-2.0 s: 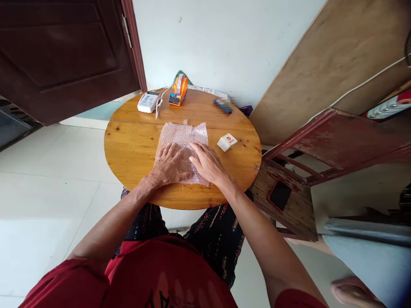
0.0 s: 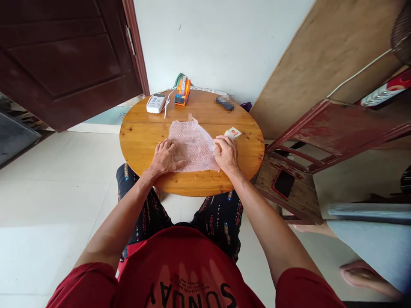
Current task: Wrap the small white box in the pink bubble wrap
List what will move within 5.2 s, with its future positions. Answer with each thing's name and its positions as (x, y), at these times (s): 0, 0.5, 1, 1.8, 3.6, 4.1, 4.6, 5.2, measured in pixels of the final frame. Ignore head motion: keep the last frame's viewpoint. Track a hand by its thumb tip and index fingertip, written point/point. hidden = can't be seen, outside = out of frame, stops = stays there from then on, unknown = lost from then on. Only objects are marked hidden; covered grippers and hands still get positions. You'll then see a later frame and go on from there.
pink bubble wrap sheet: (193, 147) (194, 147) (195, 147) (195, 147) (195, 147) (195, 149) (197, 139) (195, 140)
small white box with red logo: (232, 134) (233, 137) (204, 131) (196, 146) (195, 146) (195, 146) (196, 144) (196, 142)
left hand: (183, 161)/(179, 143) (204, 163)/(207, 144) unknown
right hand: (216, 146)/(210, 143) (227, 142)/(235, 128) (204, 133)/(200, 127) (197, 154)/(191, 139) (196, 154)/(193, 140) (198, 153)/(193, 142) (215, 128)/(200, 130) (202, 138)/(202, 138)

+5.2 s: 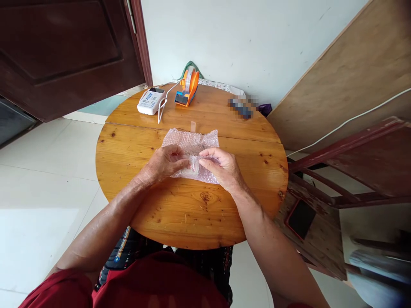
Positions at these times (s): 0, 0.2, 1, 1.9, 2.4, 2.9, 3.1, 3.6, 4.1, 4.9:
pink bubble wrap sheet: (192, 157) (190, 157) (189, 154) (186, 154) (193, 153) (198, 156) (200, 157) (200, 156) (193, 152) (192, 156)
left hand: (190, 162)/(183, 162) (186, 161)/(182, 164) (188, 162)/(181, 163) (165, 164)/(160, 160) (182, 162)/(180, 161) unknown
right hand: (199, 160)/(200, 157) (199, 159)/(199, 157) (194, 168)/(189, 170) (188, 168)/(184, 167) (186, 168)/(182, 158) (222, 168)/(223, 153) (216, 168)/(222, 156) (208, 164)/(212, 146) (195, 163)/(193, 149) (207, 158)/(202, 144)

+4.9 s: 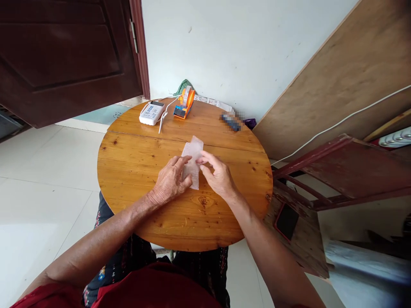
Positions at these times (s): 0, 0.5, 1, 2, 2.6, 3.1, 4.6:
pink bubble wrap sheet: (191, 163) (193, 163) (191, 162) (193, 176) (189, 183) (190, 174) (188, 173)
left hand: (190, 176)/(193, 158) (189, 176)/(197, 170) (188, 176)/(198, 169) (191, 175)/(188, 166) (184, 187)/(187, 173) (191, 175)/(185, 173) (192, 176)/(186, 149)
right hand: (206, 165)/(200, 152) (204, 156)/(206, 147) (192, 153)/(194, 152) (198, 175)/(194, 176) (195, 185)/(188, 181) (191, 170)/(195, 174) (192, 159)/(189, 165)

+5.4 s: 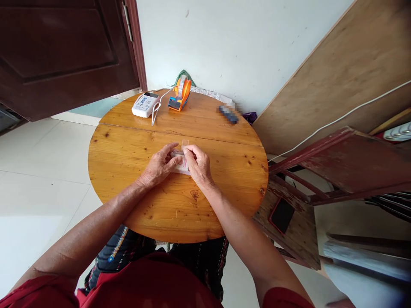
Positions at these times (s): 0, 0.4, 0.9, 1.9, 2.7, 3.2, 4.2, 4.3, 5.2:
left hand: (181, 157)/(179, 145) (179, 160)/(181, 156) (181, 161)/(180, 155) (183, 160)/(179, 156) (183, 162)/(180, 156) (183, 162)/(180, 156) (180, 164)/(182, 161) stops
right hand: (184, 148)/(182, 154) (185, 148)/(183, 153) (184, 148)/(182, 151) (185, 155)/(181, 160) (185, 164)/(182, 167) (189, 155)/(186, 160) (183, 143)/(185, 145) (184, 145)/(184, 147) (194, 166)/(186, 163)

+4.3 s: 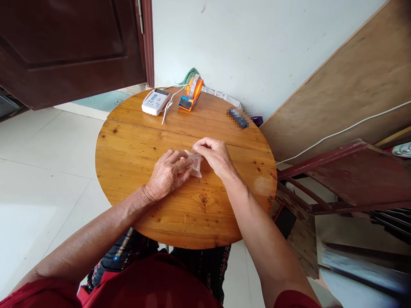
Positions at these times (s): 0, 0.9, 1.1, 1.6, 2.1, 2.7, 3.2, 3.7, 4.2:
right hand: (194, 148)/(194, 150) (204, 171)/(196, 166) (200, 158)/(196, 154) (194, 164)/(194, 141) (192, 161)/(193, 138) (196, 167)/(192, 159) (193, 166)/(188, 158) (194, 167)/(185, 153) (198, 165)/(191, 153)

